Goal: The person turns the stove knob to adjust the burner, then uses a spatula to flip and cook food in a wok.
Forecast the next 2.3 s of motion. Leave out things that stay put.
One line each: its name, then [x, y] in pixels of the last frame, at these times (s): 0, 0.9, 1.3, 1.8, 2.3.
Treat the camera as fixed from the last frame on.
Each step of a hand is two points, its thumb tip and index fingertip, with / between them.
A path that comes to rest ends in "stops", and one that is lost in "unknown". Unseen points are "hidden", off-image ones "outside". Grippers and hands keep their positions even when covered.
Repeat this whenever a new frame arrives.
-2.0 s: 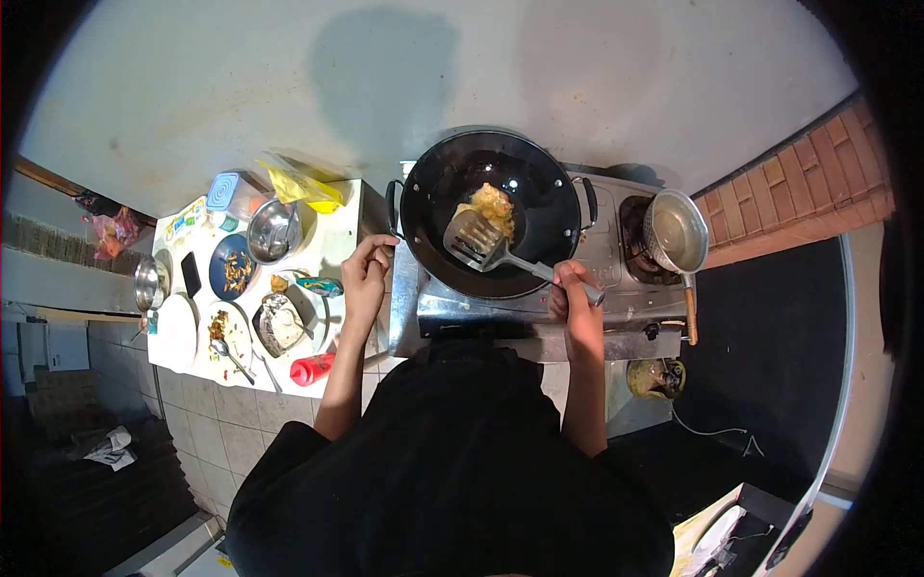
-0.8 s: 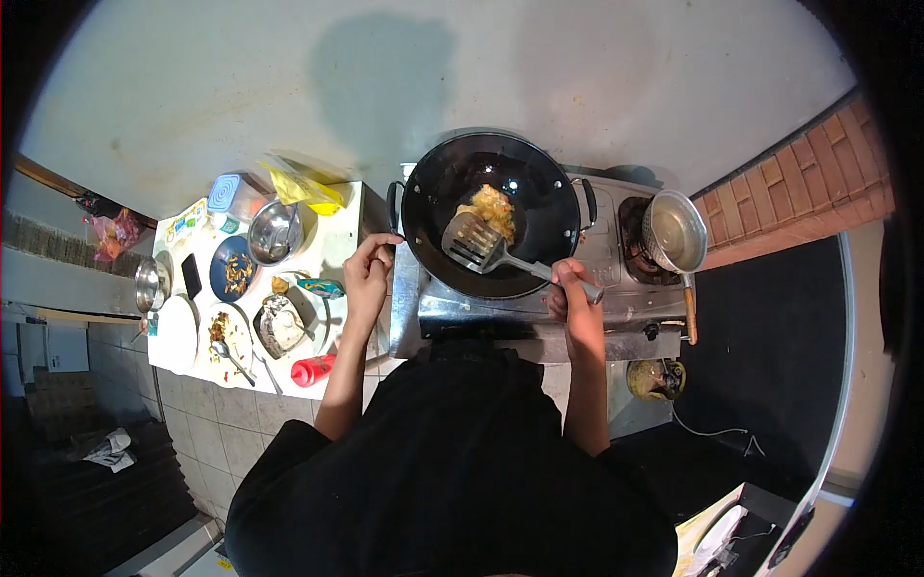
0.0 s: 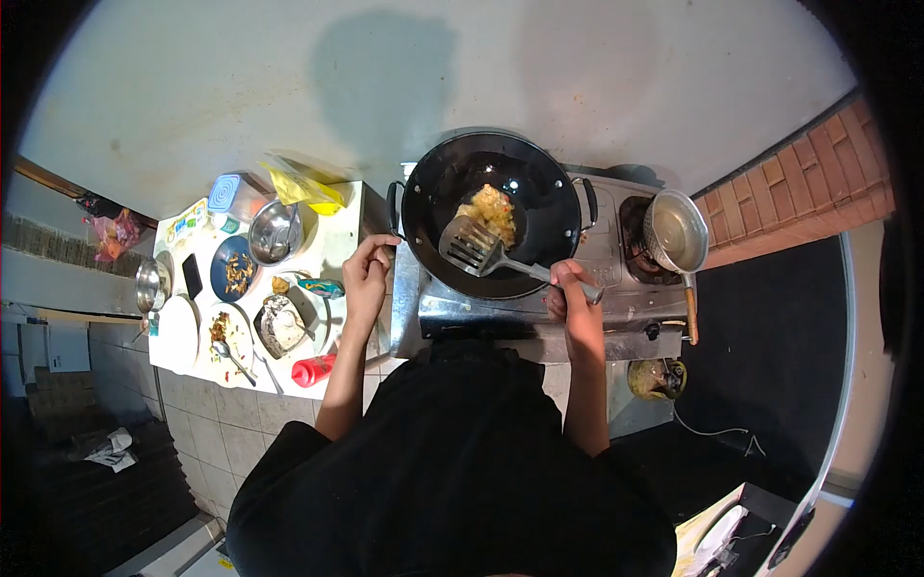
grey slotted spatula: [511, 264] [510, 263] [519, 261] [561, 252] [570, 208]
right hand: [562, 266]/[557, 283] [562, 268]/[557, 283] [571, 267]/[565, 284] [605, 241]/[591, 259] [588, 202]/[587, 206]

